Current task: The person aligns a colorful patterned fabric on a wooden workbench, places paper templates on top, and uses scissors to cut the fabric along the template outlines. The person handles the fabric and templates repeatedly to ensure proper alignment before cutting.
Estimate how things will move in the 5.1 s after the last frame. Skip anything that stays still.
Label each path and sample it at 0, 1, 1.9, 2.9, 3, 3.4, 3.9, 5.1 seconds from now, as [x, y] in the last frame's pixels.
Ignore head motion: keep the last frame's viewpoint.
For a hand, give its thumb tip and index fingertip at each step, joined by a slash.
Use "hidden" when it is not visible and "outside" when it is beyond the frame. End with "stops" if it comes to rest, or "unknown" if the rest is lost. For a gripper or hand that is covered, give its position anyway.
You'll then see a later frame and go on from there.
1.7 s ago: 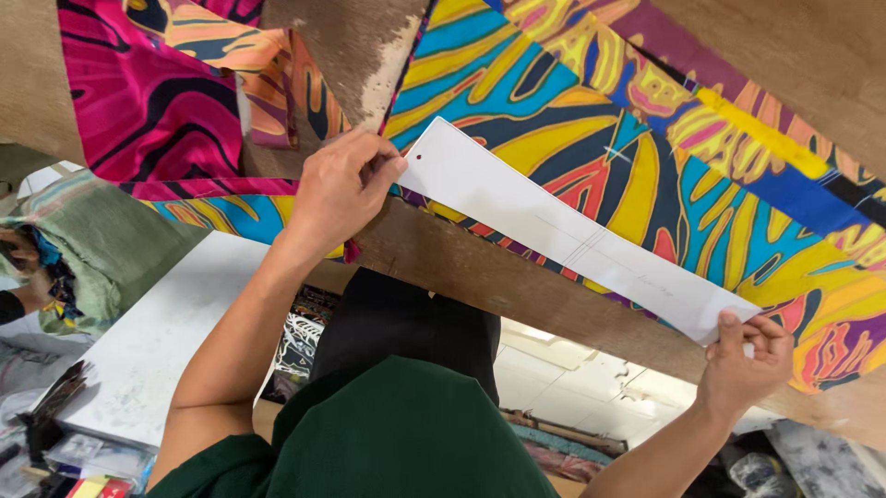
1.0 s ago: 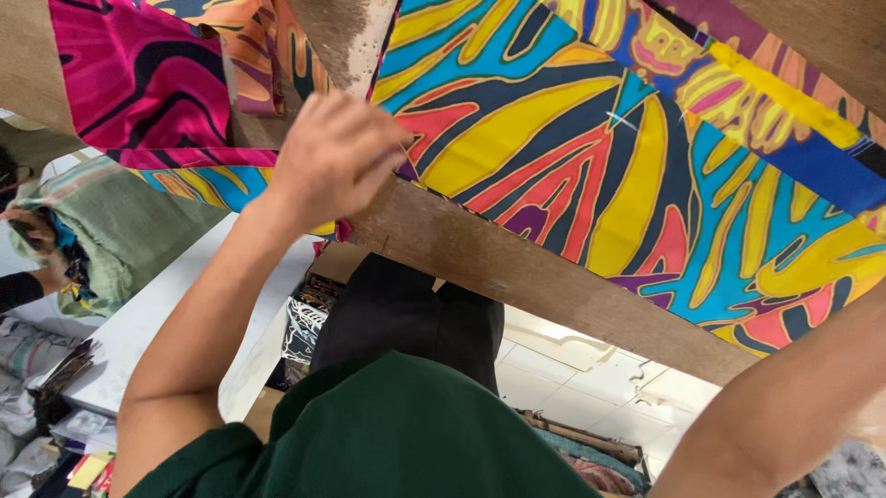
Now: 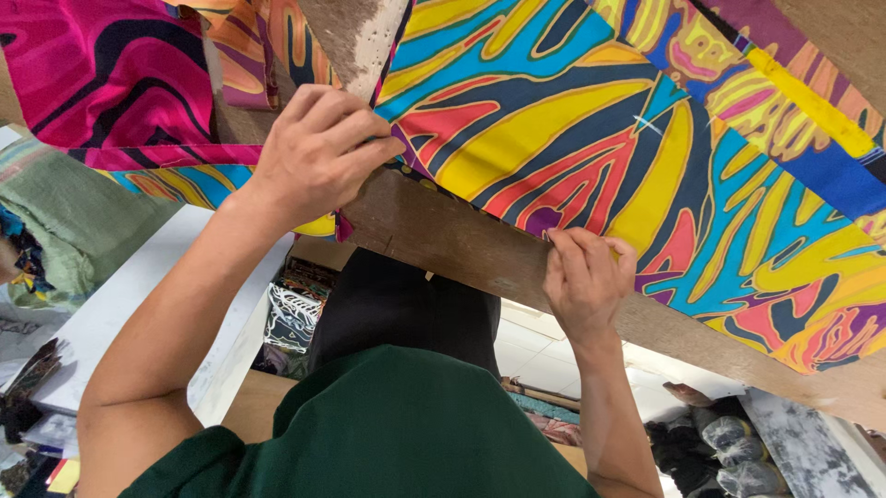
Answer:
wide white paper collar template with pointed ends: hidden hidden outside outside outside outside [553, 225] [542, 227]
yellow, teal and navy patterned fabric panel: [678, 173] [664, 207] stops
left hand: [384, 152]/[402, 141] [511, 215]/[546, 157] [500, 174]/[516, 98] [502, 163]/[514, 88] [492, 167]/[505, 101] [406, 204]/[412, 180] [337, 158]/[354, 139] [388, 167]/[375, 160]
right hand: [558, 243]/[556, 232] [542, 234]/[551, 209] outside outside outside outside [686, 336]/[690, 323] [734, 351]/[740, 356]

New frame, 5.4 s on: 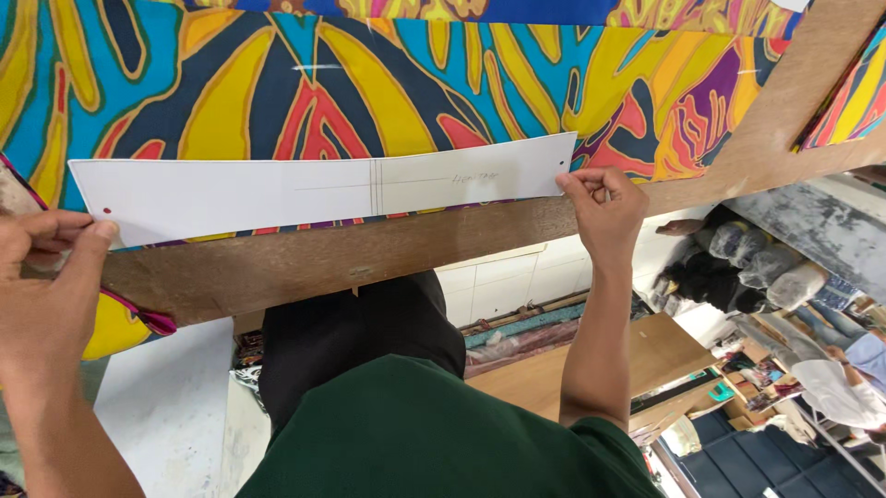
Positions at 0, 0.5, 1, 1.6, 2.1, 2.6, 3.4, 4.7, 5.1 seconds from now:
wide white paper collar template with pointed ends: [371, 187] [344, 187] stops
narrow curved white paper template with rounded ends: [792, 4] [792, 4] outside [341, 140] [301, 146] [341, 117] [333, 140] [341, 128] [345, 122]
left hand: [99, 252]/[86, 246] [135, 227]/[125, 221] [136, 242]/[127, 227] [68, 224]/[34, 199] [31, 178]/outside [24, 153]/outside outside [11, 114]/outside [14, 121]/outside
right hand: [564, 174]/[573, 179] [635, 23]/outside outside [419, 133]/[392, 109] [411, 127]/[407, 86] [588, 90]/[623, 89] [571, 110]/[583, 114] [583, 93]/[597, 99] [583, 88]/[598, 101]

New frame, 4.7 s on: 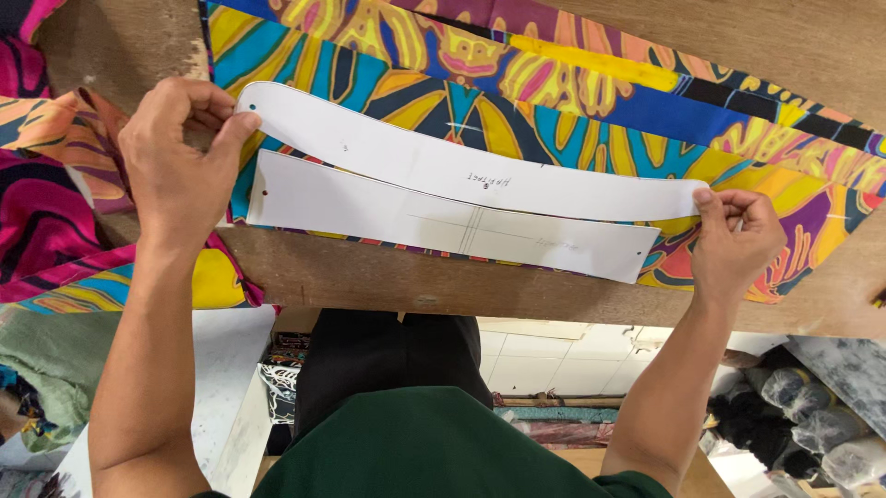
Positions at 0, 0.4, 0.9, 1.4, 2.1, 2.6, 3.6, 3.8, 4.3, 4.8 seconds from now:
wide white paper collar template with pointed ends: [464, 227] [464, 227] [464, 227] [464, 227] [464, 227] [464, 227] [457, 231] [460, 235] [453, 349] [450, 352]
narrow curved white paper template with rounded ends: [482, 180] [488, 176] [494, 183] [494, 183] [494, 183] [494, 183] [470, 177] [468, 179] [458, 209] [447, 237]
left hand: [248, 120]/[226, 116] [242, 123]/[219, 118] [328, 176]/[325, 164] [613, 254]/[641, 219] [616, 247]/[649, 227] [451, 247]/[460, 242] [462, 200]/[469, 157] [461, 197]/[469, 156] [458, 213]/[469, 200] [444, 240]/[467, 229]
right hand: [701, 192]/[714, 201] [704, 189]/[716, 203] [753, 207]/[754, 200] [814, 218]/[827, 204] [739, 270]/[746, 277] [655, 269]/[666, 268] [538, 271]/[559, 234] [537, 269]/[557, 233] [539, 348]/[533, 341] [528, 353]/[522, 345]

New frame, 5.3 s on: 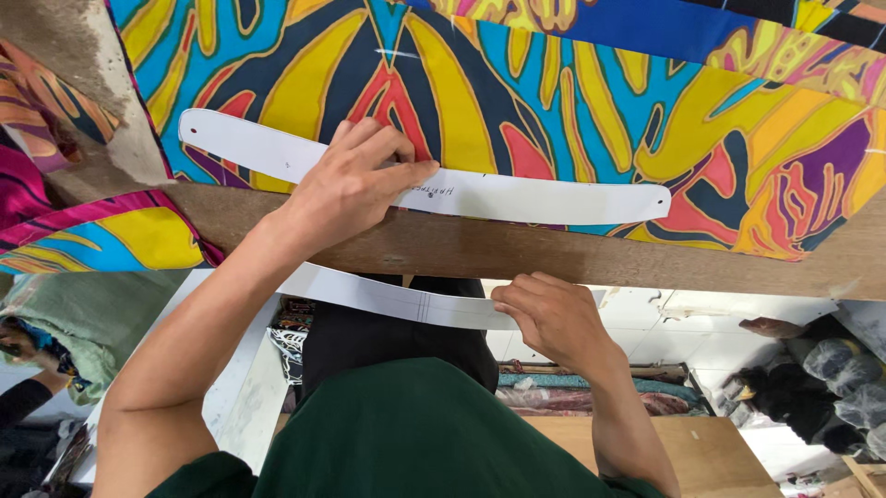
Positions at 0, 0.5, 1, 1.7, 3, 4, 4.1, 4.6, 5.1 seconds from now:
wide white paper collar template with pointed ends: [421, 306] [426, 298] [460, 130] [485, 110] [456, 102] [462, 108] stops
narrow curved white paper template with rounded ends: [432, 191] [433, 193] [441, 198] [441, 198] [441, 198] [470, 190] [464, 178] [458, 175] [461, 184]
left hand: [405, 182]/[431, 168] [373, 191]/[379, 175] [218, 110]/[205, 96] [198, 81]/[172, 56] [374, 92]/[361, 58] [378, 90]/[392, 60] [379, 90]/[396, 60] [221, 149]/[197, 129] [238, 175]/[204, 159]
right hand: [500, 307]/[499, 299] [556, 299]/[549, 287] [606, 123]/[607, 107] [689, 153]/[713, 163] [532, 208]/[568, 173] [439, 213]/[422, 221] [426, 201]/[406, 210] [666, 224]/[684, 217] [623, 226]/[664, 224]

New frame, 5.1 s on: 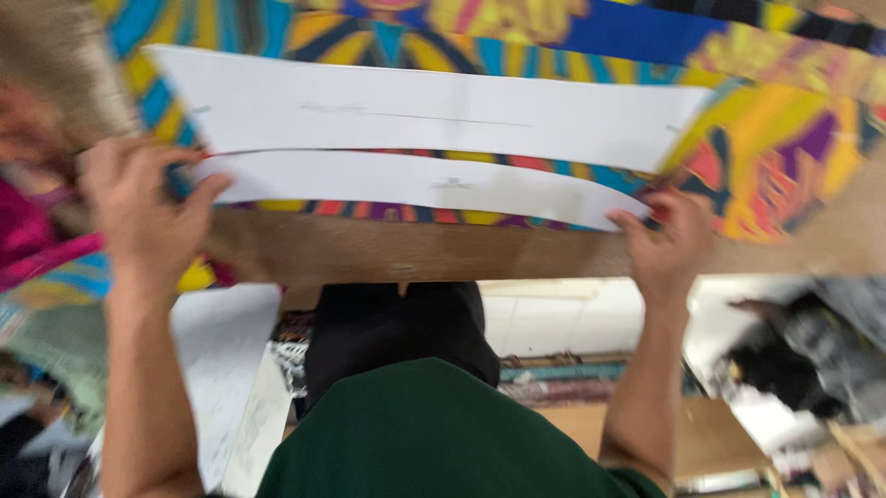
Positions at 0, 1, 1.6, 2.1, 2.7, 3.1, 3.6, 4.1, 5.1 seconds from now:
left hand: [223, 189]/[188, 174] [203, 189]/[154, 184] [193, 130]/[172, 135] [213, 130]/[179, 128] [207, 137]/[179, 143] [188, 143]/[167, 137] [186, 195]/[164, 181] [172, 190]/[163, 188] [181, 198]/[155, 192]
right hand: [608, 213]/[647, 208] [612, 218]/[640, 216] [653, 148]/[662, 165] [644, 169]/[651, 181] [638, 162]/[646, 171] [653, 158]/[660, 174] [642, 212]/[672, 204] [627, 218]/[657, 215] [627, 219]/[653, 215]

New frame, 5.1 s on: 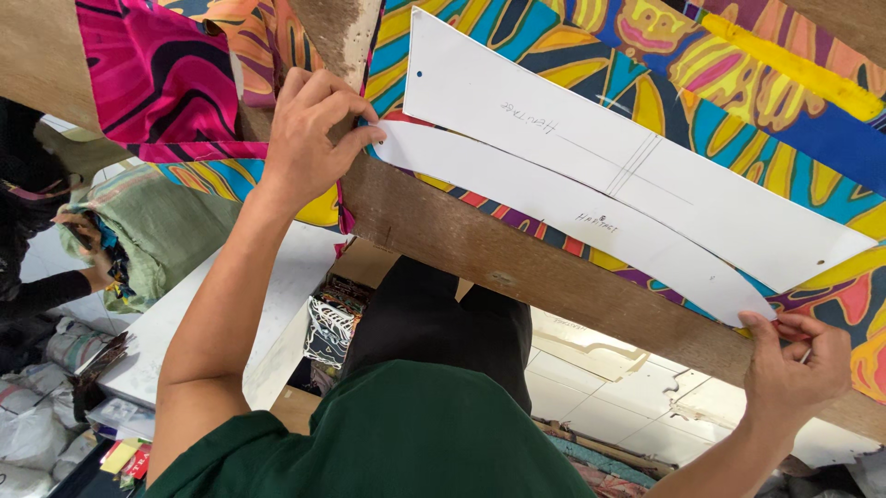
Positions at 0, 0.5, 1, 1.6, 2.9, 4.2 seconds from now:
narrow curved white paper template with rounded ends: [595, 221] [599, 221] [576, 212] [580, 216] [578, 209] [578, 209]
left hand: [379, 132]/[366, 119] [383, 125]/[368, 117] [372, 134]/[367, 127] [407, 147]/[407, 134] [554, 275]/[574, 231] [572, 279]/[597, 228]
right hand: [747, 326]/[778, 335] [747, 320]/[778, 332] [795, 317]/[815, 326] [809, 331]/[859, 344] [506, 153]/[498, 135] [685, 236]/[692, 234]

